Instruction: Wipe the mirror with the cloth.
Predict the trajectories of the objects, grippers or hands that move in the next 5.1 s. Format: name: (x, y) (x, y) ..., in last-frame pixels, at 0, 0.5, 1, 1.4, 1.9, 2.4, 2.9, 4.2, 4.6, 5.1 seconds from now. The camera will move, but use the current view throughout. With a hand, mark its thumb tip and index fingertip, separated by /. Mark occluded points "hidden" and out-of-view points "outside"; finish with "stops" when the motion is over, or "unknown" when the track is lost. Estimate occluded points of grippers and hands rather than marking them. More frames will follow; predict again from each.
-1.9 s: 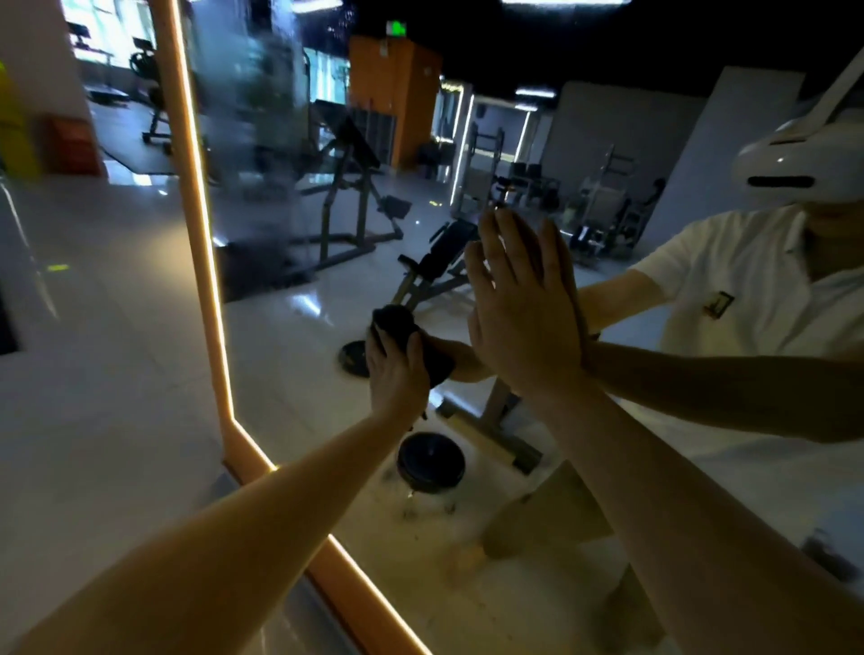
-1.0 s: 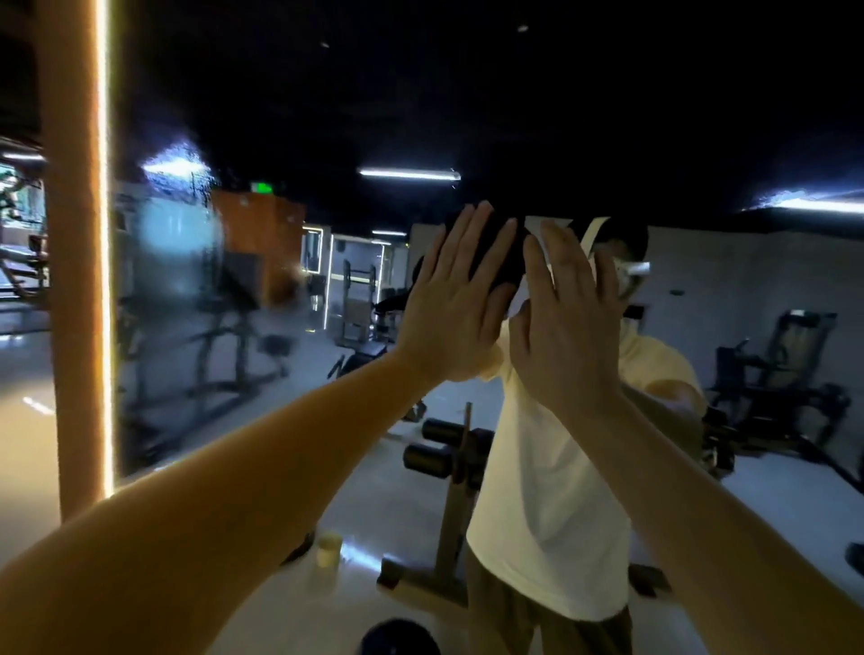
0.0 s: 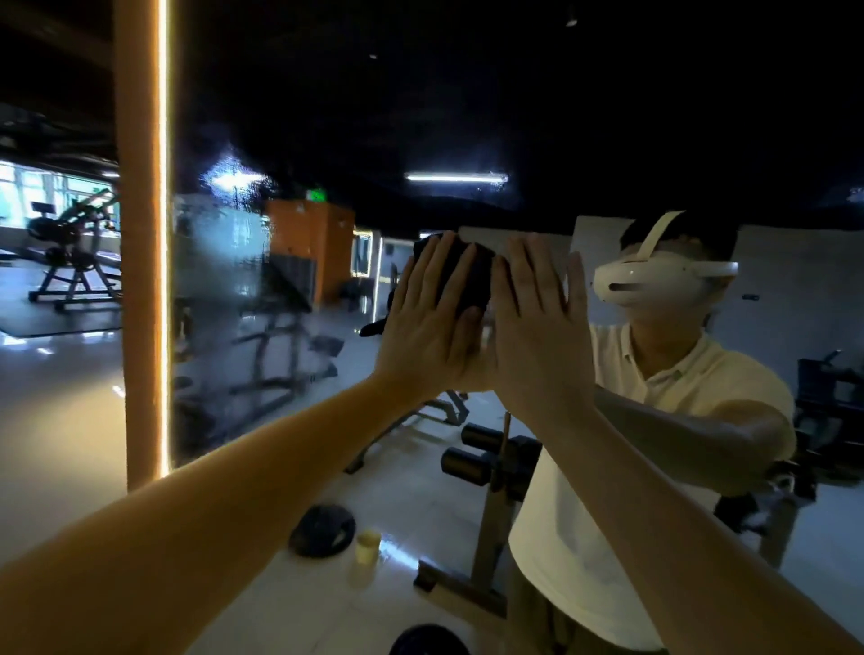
black cloth: (445, 281) (320, 311) (422, 263) (285, 251) (230, 252) (285, 260) (197, 268) (319, 206) (313, 219) (229, 300)
left hand: (471, 306)/(462, 251) (334, 301)/(299, 272) (452, 285)/(443, 232) (305, 265)/(300, 222) (249, 251)/(234, 219) (299, 275)/(303, 235) (214, 268)/(197, 239) (347, 219)/(339, 170) (331, 245)/(340, 199) (251, 306)/(233, 272)
right hand: (488, 311)/(506, 249) (483, 317)/(506, 249) (477, 312)/(501, 246) (362, 286)/(378, 236) (351, 285)/(363, 237) (323, 282)/(339, 244) (312, 287)/(323, 244) (360, 301)/(358, 253) (364, 286)/(385, 243) (363, 286)/(391, 244)

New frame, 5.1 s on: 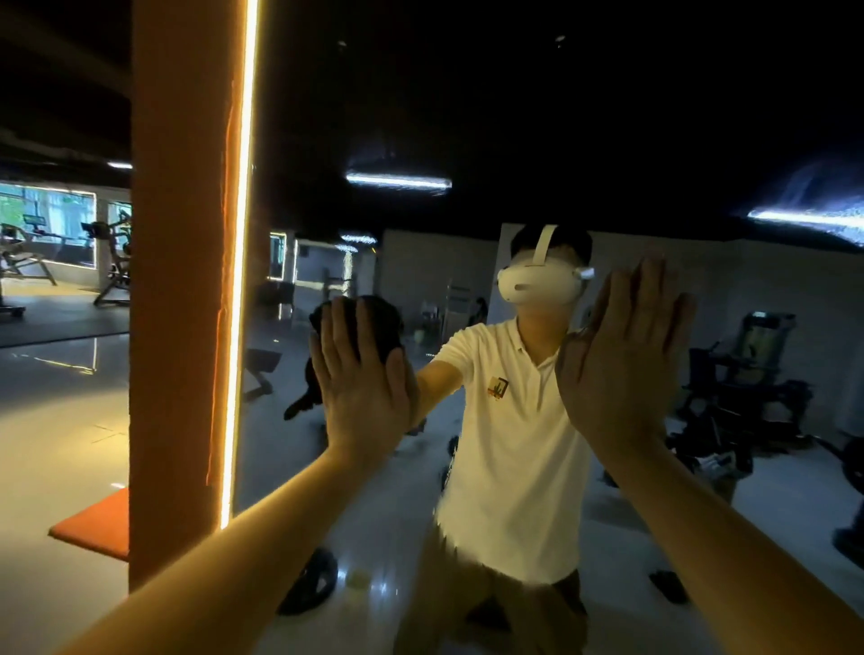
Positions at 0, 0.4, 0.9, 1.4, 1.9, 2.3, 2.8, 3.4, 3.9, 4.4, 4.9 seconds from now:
black cloth: (358, 340) (517, 375) (297, 391) (430, 443) (305, 441) (322, 458) (464, 503) (329, 485) (543, 589) (340, 517) outside
left hand: (392, 346)/(359, 301) (560, 407)/(552, 349) (326, 405)/(300, 355) (471, 463)/(446, 410) (332, 454)/(305, 407) (359, 466)/(325, 422) (485, 543)/(501, 497) (353, 515)/(345, 457) (549, 644)/(586, 600) (354, 548)/(350, 493) outside
right hand: (590, 322)/(634, 270) (591, 324)/(632, 268) (507, 391)/(521, 331) (505, 395)/(517, 335) (505, 396)/(518, 334) (505, 395)/(519, 335) (510, 397)/(512, 339) (522, 407)/(518, 346) (598, 468)/(590, 407) (573, 467)/(589, 408) (644, 542)/(637, 477)

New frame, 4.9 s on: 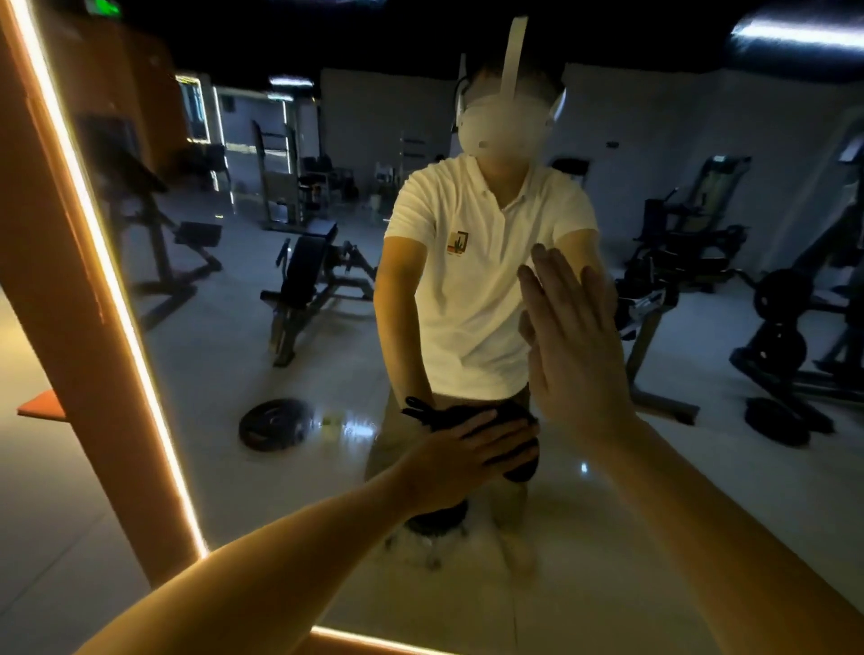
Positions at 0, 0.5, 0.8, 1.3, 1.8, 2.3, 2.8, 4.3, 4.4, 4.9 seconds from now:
black cloth: (489, 436) (240, 380) (301, 373) (401, 402) (220, 422) (367, 453) (210, 433) (403, 484) (380, 481) (261, 507)
left hand: (481, 459)/(527, 438) (265, 394)/(242, 348) (331, 389)/(308, 343) (430, 420)/(422, 378) (241, 436)/(214, 396) (401, 471)/(396, 440) (231, 439)/(207, 403) (427, 501)/(426, 470) (401, 496)/(390, 462) (279, 511)/(247, 476)
right hand: (540, 327)/(536, 265) (433, 340)/(428, 280) (425, 336)/(427, 281) (445, 431)/(460, 391) (411, 433)/(440, 398) (419, 442)/(437, 395) (370, 465)/(389, 428) (435, 494)/(439, 468) (423, 508)/(428, 477) (379, 520)/(389, 480)

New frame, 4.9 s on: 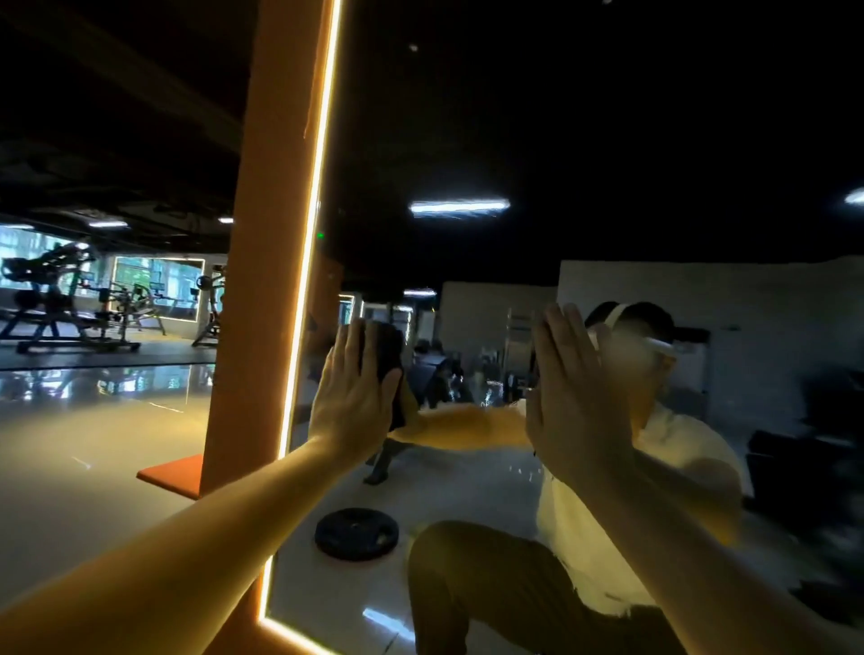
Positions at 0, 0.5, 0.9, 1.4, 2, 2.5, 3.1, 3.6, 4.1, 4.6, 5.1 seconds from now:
black cloth: (371, 365) (424, 345) (336, 347) (538, 444) (377, 464) (456, 505) (439, 556) (421, 581) (363, 591) outside outside
left hand: (393, 367)/(366, 323) (447, 365)/(431, 314) (355, 350)/(329, 316) (578, 469)/(557, 406) (414, 463)/(374, 425) (480, 541)/(472, 477) (478, 590)/(448, 522) (430, 625)/(433, 555) (393, 645)/(386, 572) outside outside
right hand: (528, 378)/(544, 321) (541, 377)/(554, 323) (532, 391)/(550, 338) (607, 491)/(619, 428) (558, 556)/(577, 493) (583, 565)/(595, 505) (573, 585)/(583, 516) (565, 606)/(568, 533) (557, 604)/(568, 531) (567, 621)/(569, 542) (569, 633)/(568, 553)

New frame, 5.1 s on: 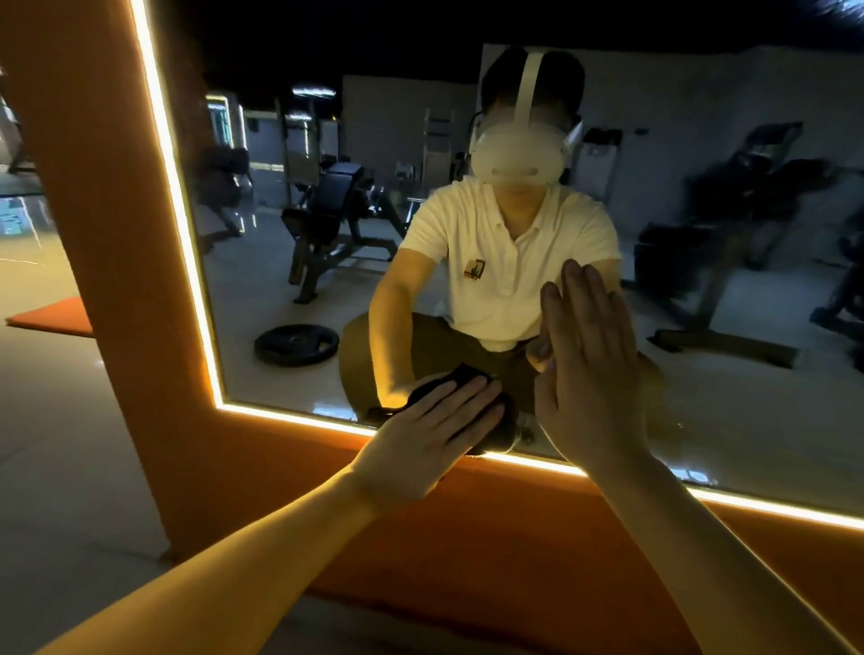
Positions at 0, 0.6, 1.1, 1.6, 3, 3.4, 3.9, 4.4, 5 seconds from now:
black cloth: (459, 409) (240, 375) (403, 401) (586, 430) (612, 350) (684, 344) (577, 307) (862, 279) (816, 214)
left hand: (449, 439)/(492, 394) (247, 388)/(236, 338) (405, 419)/(414, 368) (595, 455)/(611, 402) (486, 385)/(480, 317) (486, 384)/(477, 314) (486, 380)/(472, 309) (496, 358)/(484, 290) (512, 256)/(489, 164)
right hand: (554, 354)/(560, 283) (537, 347)/(558, 278) (550, 352)/(560, 282) (714, 409)/(723, 337) (594, 383)/(645, 338) (683, 346)/(736, 293) (518, 342)/(542, 285) (783, 273)/outside (740, 245)/(794, 183)

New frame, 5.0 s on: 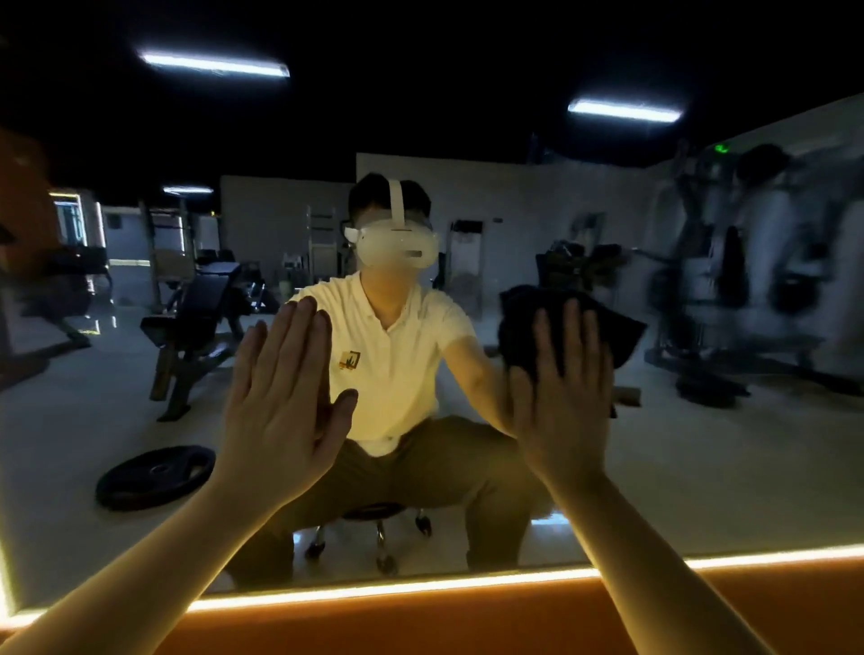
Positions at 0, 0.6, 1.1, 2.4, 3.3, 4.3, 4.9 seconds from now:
black cloth: (564, 335) (443, 309) (449, 233) (652, 105) (681, 90) (726, 110) (721, 185)
left hand: (348, 391)/(312, 317) (332, 375)/(308, 301) (347, 340)/(305, 262) (346, 236)/(288, 148) (425, 224)/(391, 136) (525, 205)/(479, 119) (518, 306)/(475, 222)
right hand: (523, 361)/(548, 312) (430, 352)/(415, 299) (399, 279)/(405, 210) (605, 124)/(652, 77) (605, 101)/(676, 51) (660, 123)/(705, 61) (674, 227)/(688, 158)

